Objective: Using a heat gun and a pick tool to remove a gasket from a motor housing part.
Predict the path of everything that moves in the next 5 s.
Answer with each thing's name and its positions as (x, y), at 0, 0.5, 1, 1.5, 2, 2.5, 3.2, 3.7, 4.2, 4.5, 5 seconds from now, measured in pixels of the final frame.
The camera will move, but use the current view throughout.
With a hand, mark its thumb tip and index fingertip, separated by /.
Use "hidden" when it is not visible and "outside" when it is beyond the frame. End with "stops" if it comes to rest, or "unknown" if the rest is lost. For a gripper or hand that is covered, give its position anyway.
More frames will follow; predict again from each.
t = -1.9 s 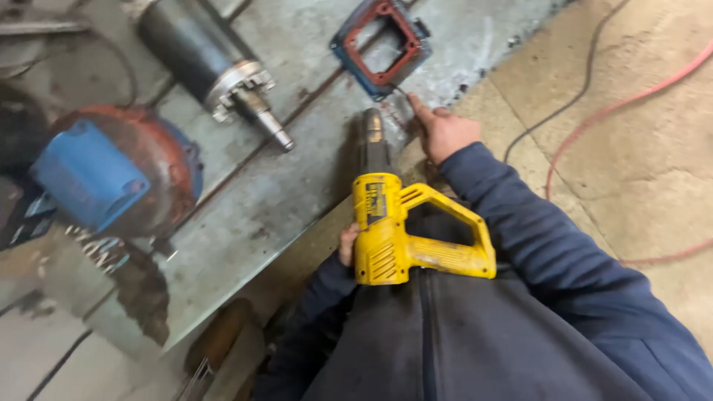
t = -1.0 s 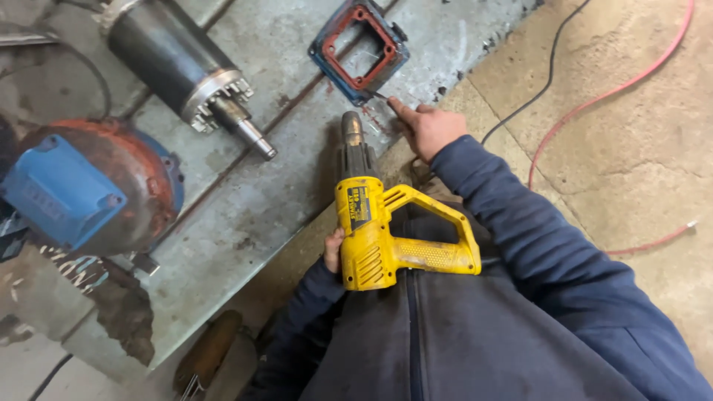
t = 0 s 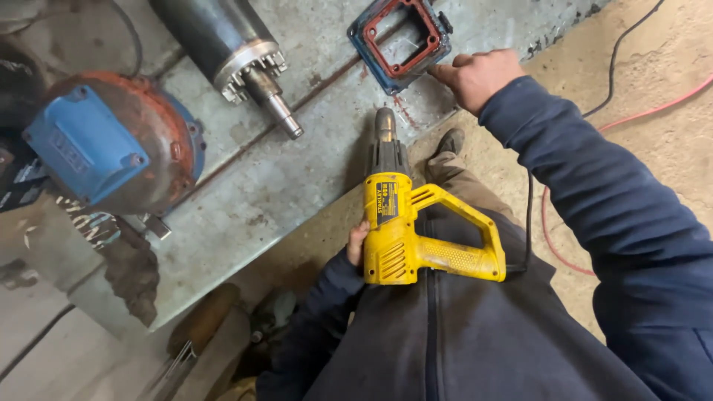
thin knife-like pick tool: (428, 71) (423, 75) (451, 103) (417, 83) (417, 80) (410, 77) (503, 97) (508, 82) (505, 140) (517, 74) (483, 139)
left hand: (367, 221)/(397, 214) (365, 226)/(386, 216) (355, 230)/(385, 218) (354, 226)/(386, 218) (362, 227)/(387, 216) (362, 226)/(389, 216) (354, 225)/(388, 216) (365, 228)/(381, 217) (361, 225)/(374, 218) (371, 225)/(389, 219) (364, 229)/(379, 217)
right hand: (456, 79)/(432, 66) (451, 79)/(433, 64) (457, 112)/(460, 105) (423, 86)/(432, 75) (422, 84)/(434, 75) (412, 75)/(437, 72) (505, 110)/(504, 116) (513, 92)/(501, 103) (508, 147)/(497, 153) (519, 87)/(500, 91) (485, 142)/(479, 156)

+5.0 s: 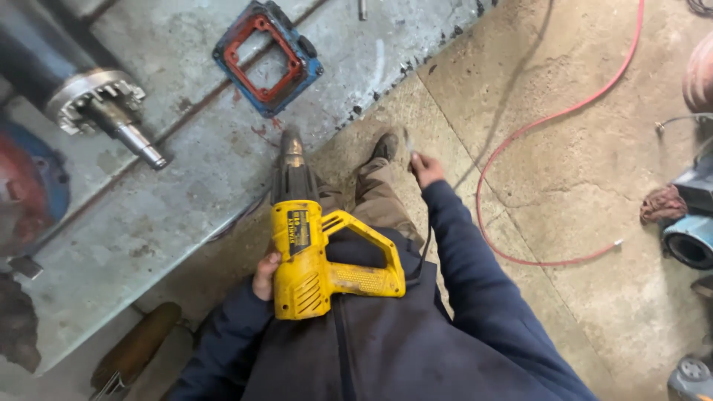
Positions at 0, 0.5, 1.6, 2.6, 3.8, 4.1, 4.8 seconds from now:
yellow Stanley heat gun: (302, 252) (300, 270) (272, 284) (294, 260) (308, 258) (318, 255) (300, 257)
thin knife-like pick tool: (411, 150) (333, 143) (302, 146) (256, 93) (245, 104) (197, 71) (262, 91)
left hand: (278, 256)/(299, 240) (275, 271)/(308, 255) (244, 287)/(282, 273) (270, 267)/(296, 247) (282, 271)/(310, 243) (292, 264)/(322, 243) (273, 266)/(306, 243)
right hand: (412, 154)/(409, 166) (345, 160)/(337, 135) (316, 161)/(308, 140) (274, 91)/(273, 91) (252, 95)/(261, 87) (212, 78)/(217, 66) (261, 74)/(276, 59)

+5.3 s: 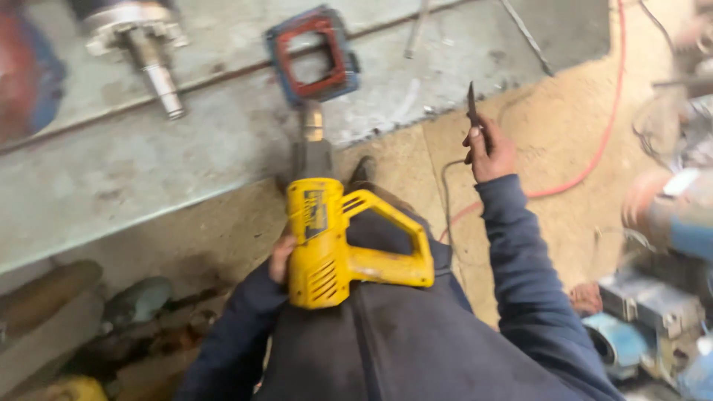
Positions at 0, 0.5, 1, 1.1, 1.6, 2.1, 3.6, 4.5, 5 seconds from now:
yellow Stanley heat gun: (320, 234) (316, 244) (307, 249) (317, 246) (318, 253) (324, 247) (292, 232) (292, 240) (296, 245)
thin knife-like pick tool: (474, 110) (479, 108) (463, 144) (464, 136) (480, 162) (387, 101) (309, 39) (298, 44) (289, 40)
left hand: (297, 238)/(324, 229) (292, 245)/(317, 237) (279, 259)/(305, 243) (286, 253)/(310, 247) (294, 251)/(327, 242) (300, 243)/(334, 239) (256, 237)/(290, 201) (259, 244)/(293, 206) (263, 248)/(296, 211)
right hand: (468, 132)/(464, 120) (477, 120)/(476, 117) (459, 150)/(456, 145) (468, 143)/(463, 136) (477, 156)/(472, 153) (402, 117)/(399, 102) (348, 57)/(319, 36) (328, 44)/(302, 30) (329, 37)/(298, 31)

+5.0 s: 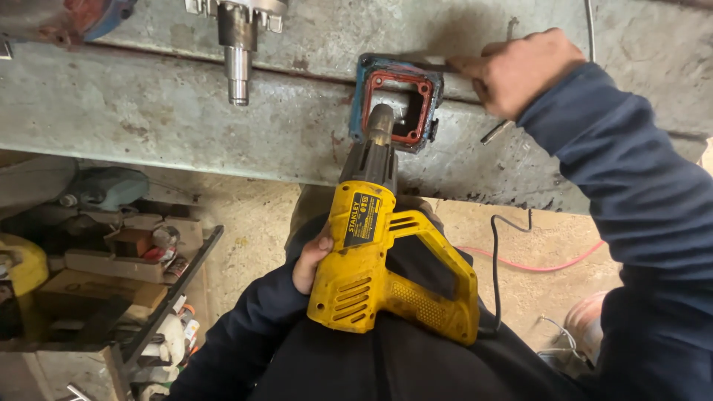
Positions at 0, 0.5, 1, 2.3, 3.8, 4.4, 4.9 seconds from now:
yellow Stanley heat gun: (358, 248) (360, 250) (362, 252) (367, 256) (355, 245) (336, 237) (338, 236)
thin knife-like pick tool: (441, 62) (436, 60) (429, 61) (443, 92) (477, 152) (485, 155) (484, 133)
square blue and red housing frame: (397, 101) (397, 101) (397, 101) (444, 104) (471, 100) (450, 105) (424, 84)
left hand: (332, 242)/(363, 213) (332, 249)/(366, 215) (333, 247)/(367, 213) (339, 257)/(362, 216) (327, 237)/(360, 229) (311, 227)/(341, 230) (307, 230)/(337, 224)
right hand: (483, 81)/(453, 58) (470, 76)/(437, 59) (458, 67)/(432, 49) (468, 119)/(450, 86) (504, 170)/(486, 147) (495, 183)/(491, 153) (500, 159)/(498, 126)

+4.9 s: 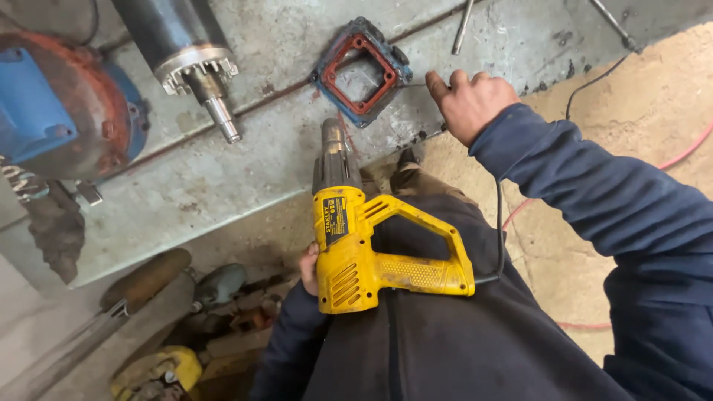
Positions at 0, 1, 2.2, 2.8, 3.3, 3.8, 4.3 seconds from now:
yellow Stanley heat gun: (346, 242) (343, 242) (379, 242) (375, 239) stops
thin knife-like pick tool: (421, 85) (448, 125) (427, 116) (434, 121) (445, 116) stops
square blue and red housing frame: (360, 74) (424, 87) (385, 67) stops
left hand: (315, 248)/(341, 232) (325, 234)/(353, 238) (358, 230)/(385, 227) (354, 233)/(377, 222) (352, 229)/(378, 228) stops
right hand: (452, 99)/(431, 69) (462, 158)/(459, 127) (439, 139)/(436, 112) (439, 148)/(439, 117) (445, 142)/(450, 115) stops

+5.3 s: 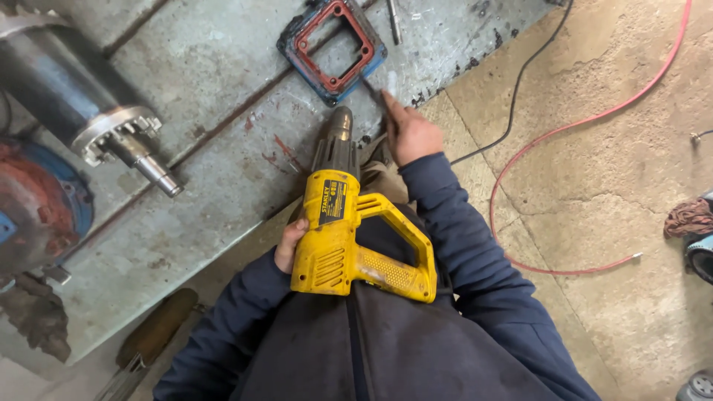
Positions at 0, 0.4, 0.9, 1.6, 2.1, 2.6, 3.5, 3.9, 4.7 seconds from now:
yellow Stanley heat gun: (331, 227) (331, 227) (332, 227) (329, 225) (321, 220) (317, 219) (316, 220) (311, 210) (312, 207)
thin knife-like pick tool: (377, 96) (371, 103) (372, 101) (366, 105) (362, 111) (372, 102) (382, 105) (381, 102) (383, 94)
left hand: (304, 219)/(337, 215) (305, 219)/(339, 214) (305, 218)/(339, 216) (303, 216)/(336, 216) (292, 216)/(320, 209) (288, 212)/(318, 209) (284, 213)/(297, 214) (279, 200)/(306, 201) (282, 195)/(311, 202)
right hand: (384, 122)/(379, 92) (388, 124)/(382, 97) (387, 121)/(383, 95) (388, 125)/(382, 95) (384, 134)/(378, 103) (393, 134)/(386, 100) (397, 138)/(390, 105) (397, 138)/(391, 102) (401, 132)/(390, 96)

